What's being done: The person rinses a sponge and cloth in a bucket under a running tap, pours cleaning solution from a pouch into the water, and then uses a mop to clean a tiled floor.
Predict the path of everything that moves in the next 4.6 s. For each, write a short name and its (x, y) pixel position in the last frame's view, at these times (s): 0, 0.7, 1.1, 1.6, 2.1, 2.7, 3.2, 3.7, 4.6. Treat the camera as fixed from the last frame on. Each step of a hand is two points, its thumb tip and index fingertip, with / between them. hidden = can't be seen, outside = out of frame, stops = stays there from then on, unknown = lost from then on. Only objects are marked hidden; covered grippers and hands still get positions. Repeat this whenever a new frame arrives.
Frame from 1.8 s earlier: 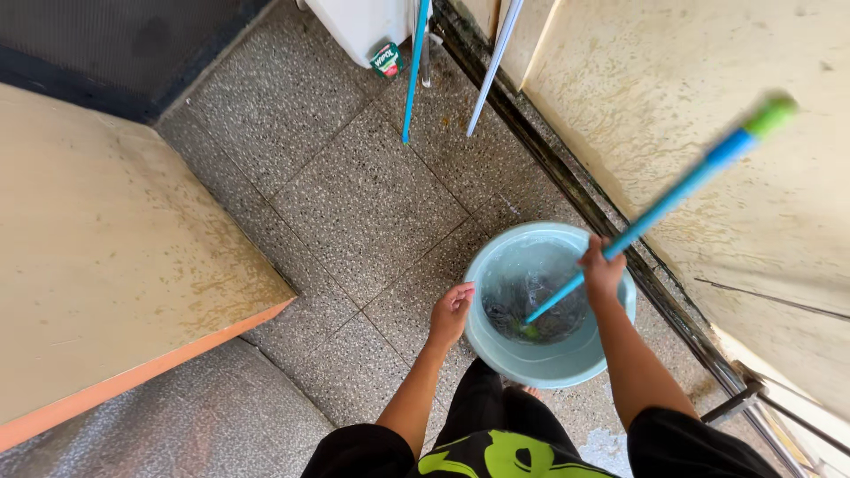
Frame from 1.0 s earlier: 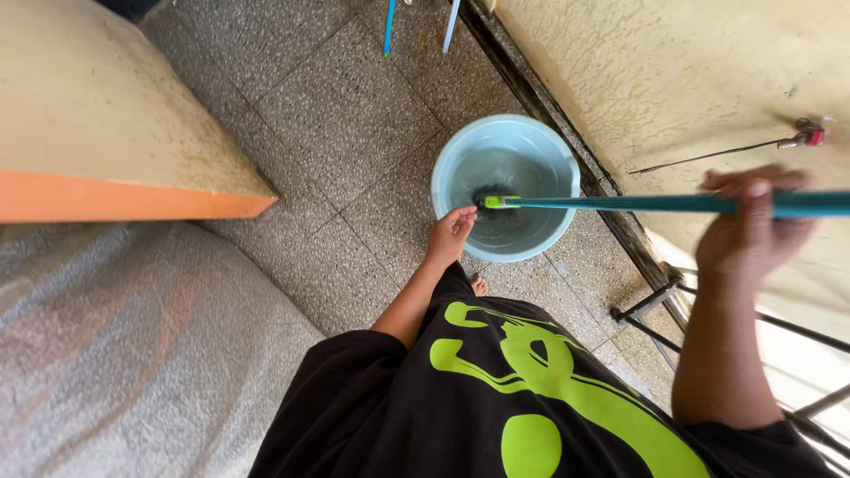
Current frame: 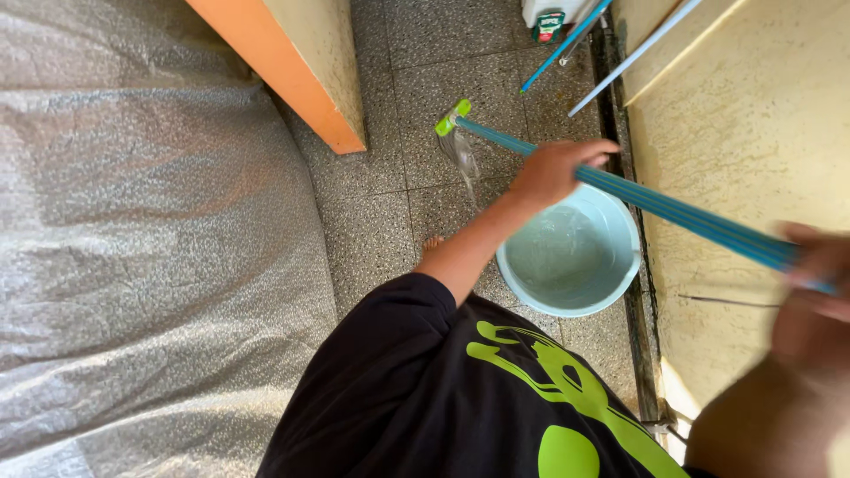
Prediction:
string mop with teal handle and green fittings: (584, 174) (428, 93) outside outside (366, 4) outside outside outside outside
left hand: (599, 166)/(614, 152) (466, 151)/(463, 148) (406, 40)/(408, 14) (433, 32)/(423, 41) (402, 40)/(400, 53) outside outside outside outside
right hand: (828, 265)/(797, 267) (450, 152)/(458, 156) (391, 20)/(395, 17) outside outside outside outside outside outside

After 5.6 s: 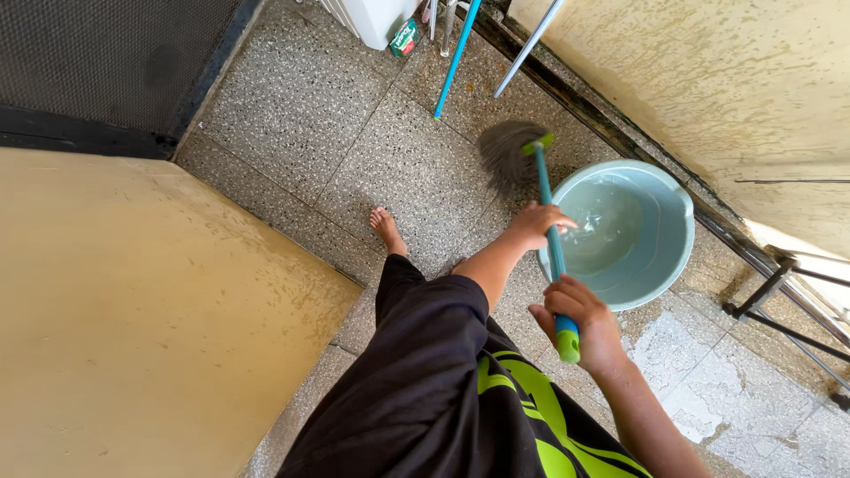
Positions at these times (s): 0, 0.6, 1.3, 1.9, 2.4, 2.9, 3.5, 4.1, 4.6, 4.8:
string mop with teal handle and green fittings: (549, 219) (388, 201) (195, 153) (289, 71) (304, 54) (304, 26) stops
green Wipol cleaning solution pouch: (404, 37) (404, 37) (404, 37) (404, 37) (401, 46) (408, 122) (532, 246) (578, 281) (568, 247) (540, 213)
left hand: (566, 229)/(577, 226) (423, 204)/(430, 198) (222, 139)/(231, 143) (305, 84)/(305, 91) (326, 65)/(307, 55) (383, 121)/(383, 92) (528, 232)/(521, 234) (574, 264)/(558, 266) (565, 232)/(556, 230) (525, 196)/(523, 184)
right hand: (535, 309)/(551, 316) (427, 274)/(443, 272) (388, 98)/(391, 94) (411, 42)/(411, 42) (411, 56)/(410, 51) (423, 123)/(416, 120) (566, 246)/(564, 239) (616, 283)/(612, 276) (601, 253)/(599, 247) (567, 220)/(565, 212)

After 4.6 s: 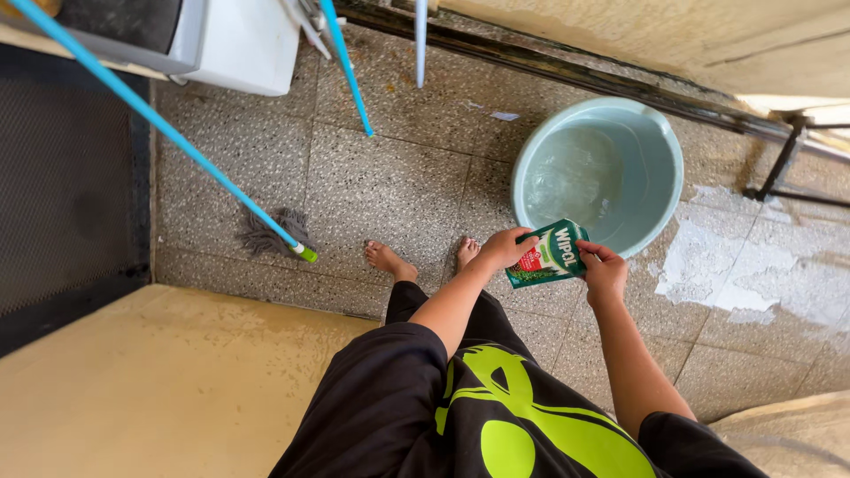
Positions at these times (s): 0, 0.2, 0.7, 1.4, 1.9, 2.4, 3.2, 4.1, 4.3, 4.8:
string mop with teal handle and green fittings: (193, 153) (193, 153) (202, 166) (222, 163) (200, 155) (225, 183) (38, 381) (159, 262) (172, 302) (196, 259)
green Wipol cleaning solution pouch: (546, 254) (504, 238) (337, 184) (262, 108) (251, 90) stops
left hand: (536, 240)/(529, 234) (480, 223)/(476, 208) (231, 179)/(211, 176) (250, 199)/(233, 193) (229, 163)/(213, 152) (239, 202)/(233, 190) (150, 298)/(134, 291) (269, 238)/(260, 217) (284, 258)/(277, 254) (294, 210)/(294, 217)
right hand: (581, 252)/(577, 245) (529, 241)/(523, 234) (348, 197)/(337, 188) (263, 121)/(249, 109) (260, 112)/(248, 93) (28, 109)/(25, 92) (71, 442)/(69, 426) (195, 328)/(207, 332) (196, 351)/(209, 358) (232, 378)/(239, 373)

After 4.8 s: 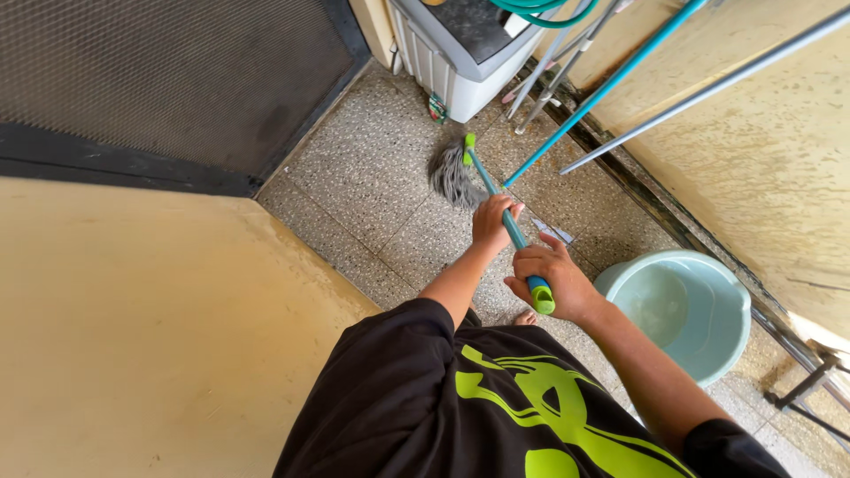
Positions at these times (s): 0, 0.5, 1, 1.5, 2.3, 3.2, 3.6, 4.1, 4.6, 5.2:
string mop with teal handle and green fittings: (497, 202) (542, 218) (537, 273) (646, 317) (656, 275) (713, 320) (611, 357) (493, 412) (673, 394) (671, 444)
left hand: (522, 206)/(513, 211) (541, 245)/(546, 246) (544, 290)/(553, 290) (650, 321)/(667, 314) (649, 290)/(654, 277) (704, 327)/(690, 315) (612, 353)/(600, 347) (505, 389)/(500, 390) (677, 364)/(670, 366) (665, 404)/(654, 398)
right hand: (508, 292)/(522, 290) (552, 303)/(569, 309) (645, 331)/(640, 348) (724, 413)/(755, 428) (734, 360)/(736, 378) (701, 430)/(709, 427) outside outside outside outside

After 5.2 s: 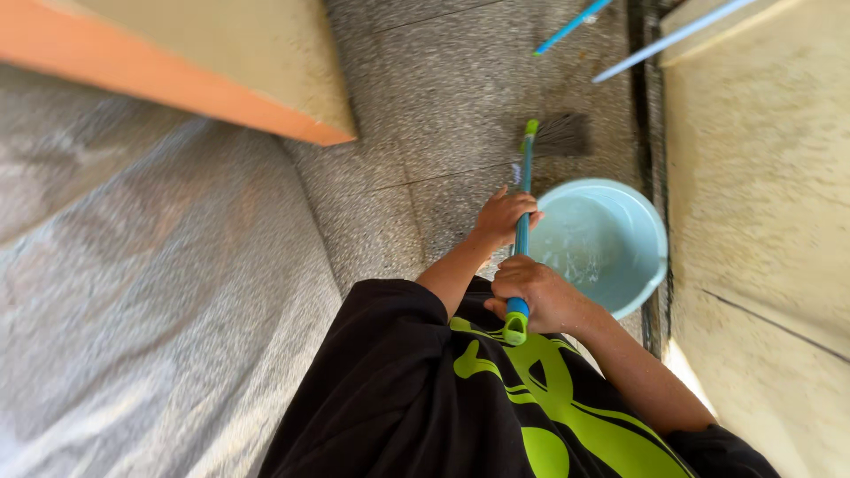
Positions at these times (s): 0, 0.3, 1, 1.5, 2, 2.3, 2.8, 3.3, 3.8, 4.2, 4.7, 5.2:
string mop with teal handle and green fittings: (525, 206) (372, 254) (296, 340) (232, 401) (180, 294) (229, 227) (176, 115) (211, 208) (179, 109) (228, 269) (293, 407) (385, 474)
left hand: (540, 218)/(533, 215) (409, 250)/(406, 253) (351, 313)/(349, 320) (280, 335)/(290, 342) (254, 282)/(227, 265) (281, 287)/(254, 274) (277, 298)/(268, 287) (278, 310)/(274, 302) (288, 317)/(283, 308) (311, 343)/(300, 328) (351, 366)/(348, 375) (409, 424)/(412, 427)
right hand: (489, 309)/(515, 304) (386, 350)/(407, 340) (314, 428)/(327, 403) (152, 475)/(188, 457) (188, 413)/(194, 400) (293, 302)/(286, 303) (248, 205)/(242, 195) (264, 302)/(258, 299) (249, 188)/(242, 183) (295, 344)/(292, 342) outside (401, 475)/(410, 466)

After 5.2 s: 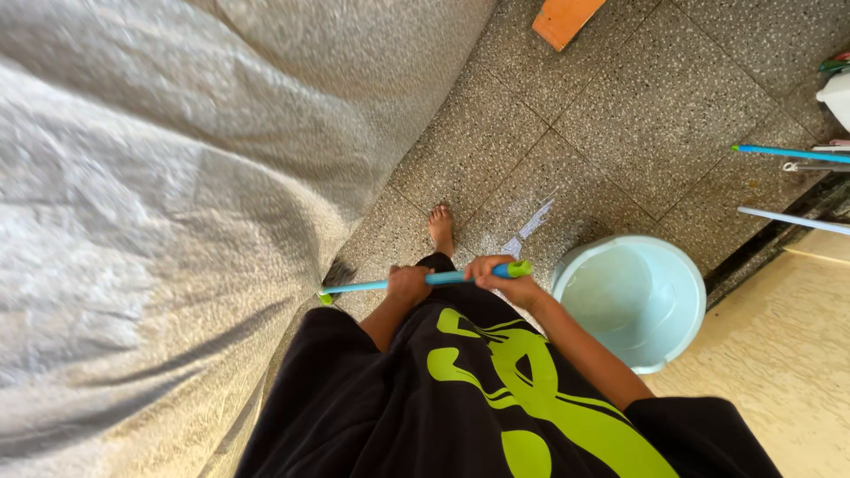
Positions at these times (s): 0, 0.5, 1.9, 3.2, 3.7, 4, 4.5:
string mop with teal handle and green fittings: (405, 281) (545, 265) (504, 391) outside (435, 440) (469, 468) outside
left hand: (435, 271)/(426, 276) (566, 272)/(563, 270) (512, 363)/(521, 355) outside (433, 427)/(440, 427) (467, 444)/(476, 445) outside
right hand: (476, 287)/(489, 287) (576, 367)/(594, 380) outside outside outside outside outside

